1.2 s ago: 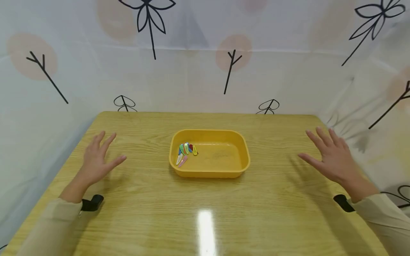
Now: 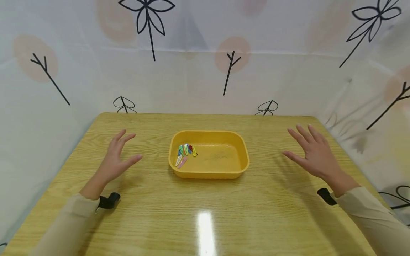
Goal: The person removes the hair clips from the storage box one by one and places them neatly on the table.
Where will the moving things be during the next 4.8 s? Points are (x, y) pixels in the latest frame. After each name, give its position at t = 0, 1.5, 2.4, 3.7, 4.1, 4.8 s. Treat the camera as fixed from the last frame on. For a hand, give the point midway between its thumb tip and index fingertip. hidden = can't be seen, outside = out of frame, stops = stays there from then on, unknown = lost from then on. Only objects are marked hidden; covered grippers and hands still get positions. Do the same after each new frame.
left hand: (143, 146) (165, 149) (177, 153) stops

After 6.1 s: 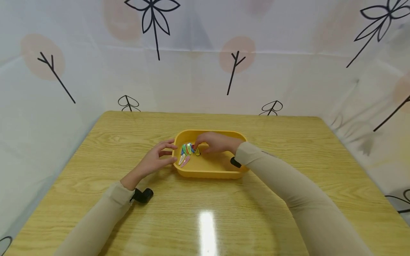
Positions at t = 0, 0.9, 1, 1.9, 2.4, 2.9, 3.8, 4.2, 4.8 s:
yellow hair clip: (197, 151) (199, 153) (199, 153) (195, 151) (193, 150) (194, 144) (207, 135) (218, 134) (238, 135)
right hand: (204, 151) (205, 154) (204, 154) (202, 154) (202, 153) (200, 146) (213, 137) (225, 136) (244, 137)

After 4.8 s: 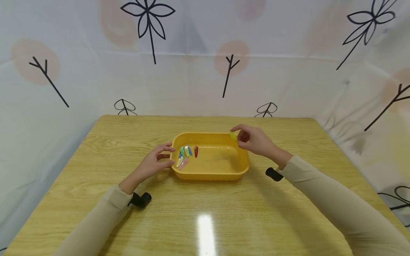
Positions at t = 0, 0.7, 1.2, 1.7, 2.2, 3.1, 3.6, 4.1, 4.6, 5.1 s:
yellow hair clip: (234, 136) (252, 138) (253, 144) (253, 151) stops
right hand: (240, 138) (259, 139) (260, 145) (261, 151) (260, 151) (262, 136) (249, 129) (230, 129) (217, 135) (209, 144)

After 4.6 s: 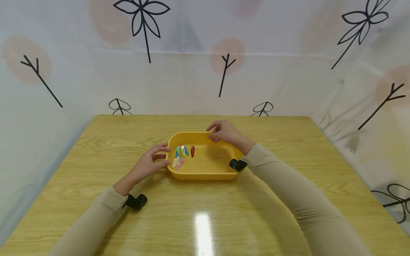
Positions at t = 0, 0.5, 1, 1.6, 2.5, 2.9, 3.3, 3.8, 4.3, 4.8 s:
red hair clip: (193, 151) (193, 151) (193, 151) (191, 149) (190, 150) (188, 147) (186, 140) (198, 134) (216, 131) (233, 131)
right hand: (214, 134) (205, 143) (201, 147) (196, 150) (196, 151) (193, 146) (191, 140) (203, 134) (221, 131) (238, 130)

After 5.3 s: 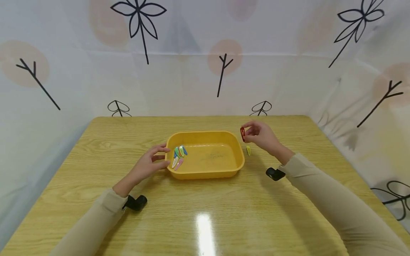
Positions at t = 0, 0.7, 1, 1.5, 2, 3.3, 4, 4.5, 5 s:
red hair clip: (243, 134) (250, 141) (253, 145) (254, 149) stops
right hand: (249, 133) (257, 140) (259, 144) (260, 149) (259, 150) (256, 138) (243, 134) (232, 132) (222, 132)

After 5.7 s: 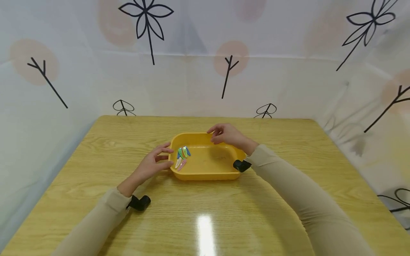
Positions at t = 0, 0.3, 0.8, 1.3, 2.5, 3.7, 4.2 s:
blue hair clip: (188, 151) (188, 151) (188, 151) (188, 151) (185, 149) (183, 150) (179, 152)
right hand: (215, 137) (209, 138) (202, 143) (195, 147) (189, 151) (186, 154) (188, 156)

